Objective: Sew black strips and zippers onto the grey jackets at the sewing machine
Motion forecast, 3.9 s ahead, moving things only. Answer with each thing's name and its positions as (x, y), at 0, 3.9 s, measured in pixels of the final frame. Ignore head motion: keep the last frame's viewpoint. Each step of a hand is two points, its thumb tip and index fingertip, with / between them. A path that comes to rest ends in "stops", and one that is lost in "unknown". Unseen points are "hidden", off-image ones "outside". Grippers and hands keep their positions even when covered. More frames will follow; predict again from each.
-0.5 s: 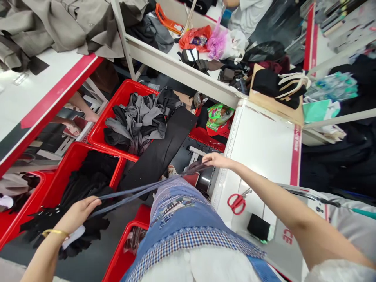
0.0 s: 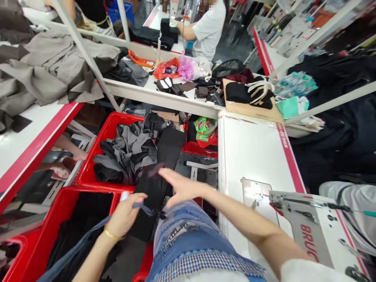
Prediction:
right hand: (172, 203)/(162, 177) outside/(106, 276)

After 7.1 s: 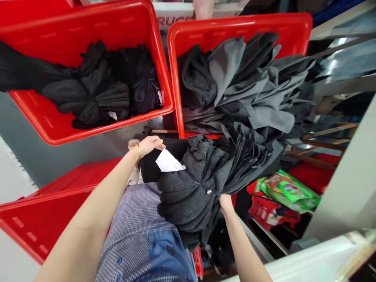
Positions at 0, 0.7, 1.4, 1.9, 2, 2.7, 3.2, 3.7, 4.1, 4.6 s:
tied bundle of dark grey fabric pieces: (203, 184) (198, 181) (209, 178) (193, 172) (193, 172) (204, 173) (204, 183) (189, 173) (196, 165) (195, 173)
stack of long dark grey strips: hidden hidden hidden hidden hidden hidden hidden (195, 185) (200, 173) (216, 171)
navy fabric tie strip: (203, 186) (199, 178) (189, 168) (181, 166) (182, 166) (194, 172) (210, 192) (236, 182) (171, 134) hidden
left hand: (164, 141)/(160, 145) (178, 191)/(181, 181) (197, 172)/(189, 162) (181, 194)/(179, 181) (184, 190)/(181, 177) (194, 183)/(198, 171) (199, 187)/(194, 188) (134, 158)/(127, 156) (195, 180)/(184, 166) (222, 198)/(212, 181)

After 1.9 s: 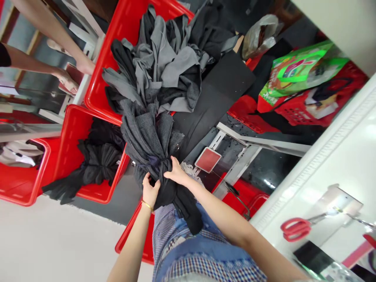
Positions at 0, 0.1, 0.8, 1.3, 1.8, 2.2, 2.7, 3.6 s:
tied bundle of dark grey fabric pieces: (156, 161) (156, 161) (154, 158) (152, 165) (151, 165) (151, 157) (148, 163) (143, 177)
stack of long dark grey strips: hidden hidden hidden hidden (160, 168) (161, 158) (174, 146) (213, 151)
navy fabric tie strip: (154, 162) (155, 161) (157, 160) (160, 167) (178, 143) (120, 158) hidden hidden
left hand: (157, 179)/(152, 173) (157, 175)/(151, 170) (155, 168)/(151, 160) (151, 170)/(152, 172) (109, 185)/(109, 186) (153, 167)/(147, 163) (178, 161)/(166, 157) (222, 190)/(196, 163)
right hand: (166, 173)/(170, 156) (172, 173)/(169, 157) (157, 162)/(155, 164) (162, 182)/(157, 174) (187, 148)/(187, 147) (164, 160)/(166, 152) (179, 147)/(171, 159) unknown

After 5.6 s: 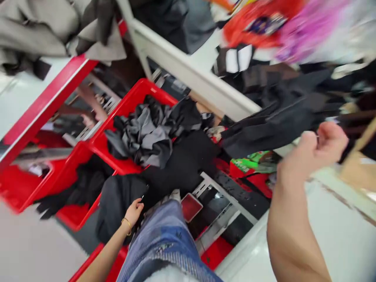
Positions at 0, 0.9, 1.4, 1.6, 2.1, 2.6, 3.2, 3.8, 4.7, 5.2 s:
tied bundle of dark grey fabric pieces: (117, 205) (132, 207) (134, 207) (129, 209) (105, 209) (103, 211) (104, 209) (106, 206) (117, 206) (114, 207)
navy fabric tie strip: hidden (83, 196) (84, 197) (67, 208) (81, 230) (73, 222) (70, 227) (54, 226) (89, 215) (77, 210)
left hand: (142, 205)/(141, 201) (98, 198)/(100, 200) (105, 190)/(109, 191) (90, 205)/(92, 207) (119, 221)/(123, 215) unknown

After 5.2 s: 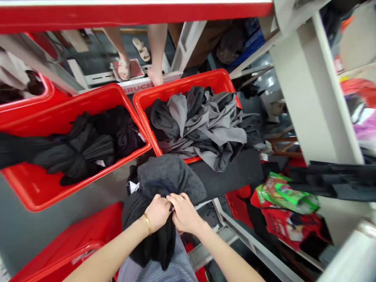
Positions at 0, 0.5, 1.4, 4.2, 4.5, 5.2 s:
tied bundle of dark grey fabric pieces: (160, 196) (160, 201) (157, 197) (131, 183) (106, 133) (97, 138)
navy fabric tie strip: (164, 190) (162, 191) (161, 194) (129, 191) (108, 136) (96, 136)
left hand: (170, 207)/(170, 209) (165, 210)/(166, 214) (158, 211)/(161, 212) (129, 217)/(136, 201) (107, 157)/(112, 152) (57, 190)/(63, 191)
right hand: (172, 211)/(165, 198) (174, 225)/(167, 220) (167, 207)/(166, 212) unknown

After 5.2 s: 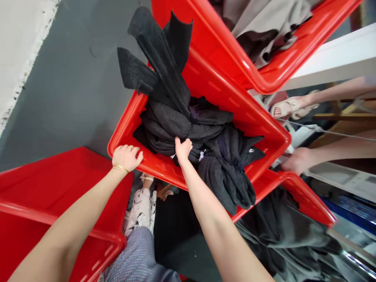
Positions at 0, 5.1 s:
tied bundle of dark grey fabric with long strips: (179, 125) (251, 225)
left hand: (139, 152)/(136, 151) outside

